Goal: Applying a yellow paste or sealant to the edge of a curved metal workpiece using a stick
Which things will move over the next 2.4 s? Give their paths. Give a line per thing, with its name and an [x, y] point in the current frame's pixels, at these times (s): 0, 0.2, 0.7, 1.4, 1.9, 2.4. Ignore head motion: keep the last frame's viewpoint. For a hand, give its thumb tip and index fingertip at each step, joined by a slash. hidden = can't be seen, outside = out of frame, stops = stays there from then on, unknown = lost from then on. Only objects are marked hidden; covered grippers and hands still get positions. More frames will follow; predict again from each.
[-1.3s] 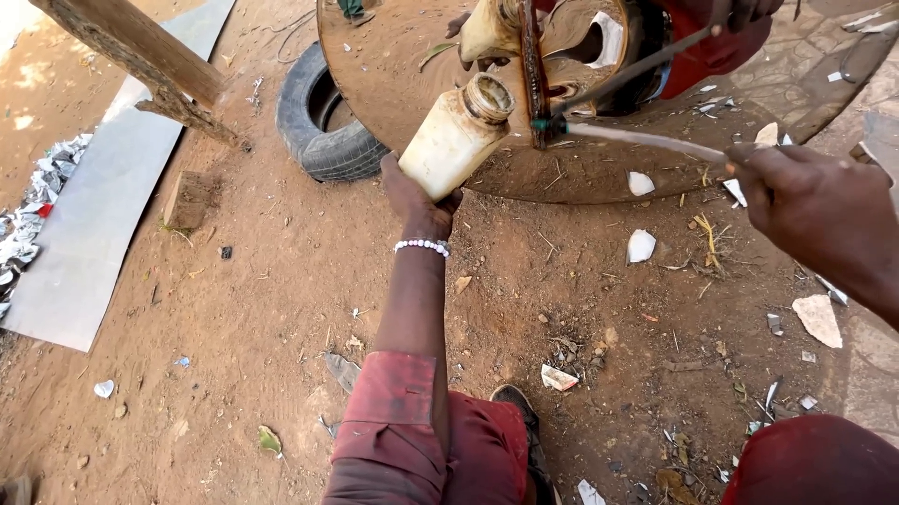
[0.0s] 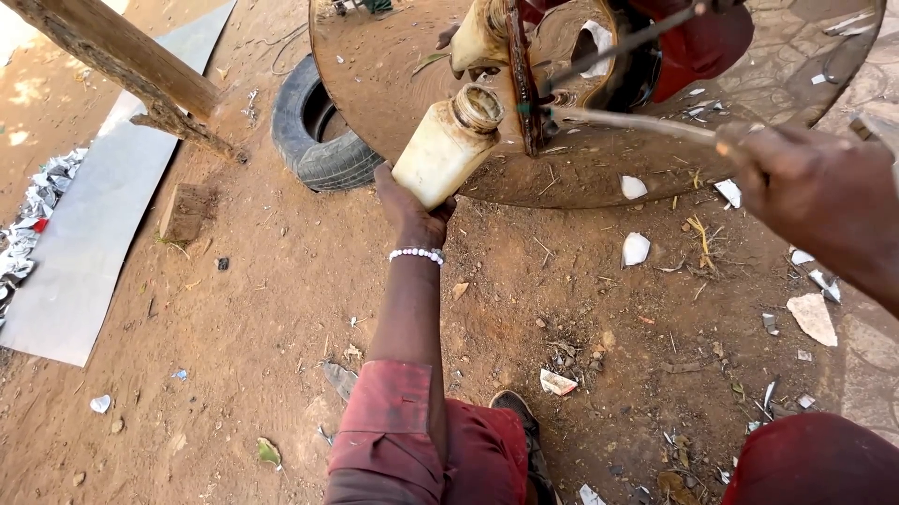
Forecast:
thin applicator stick with green tip: [635, 122] [633, 97] [641, 107] [649, 55] [636, 65] [639, 112]
right hand: [738, 149]/[729, 132] [750, 136]/[744, 117] [755, 139]/[745, 116] [780, 70]/[765, 66] [768, 80]/[756, 69] [782, 122]/[772, 97]

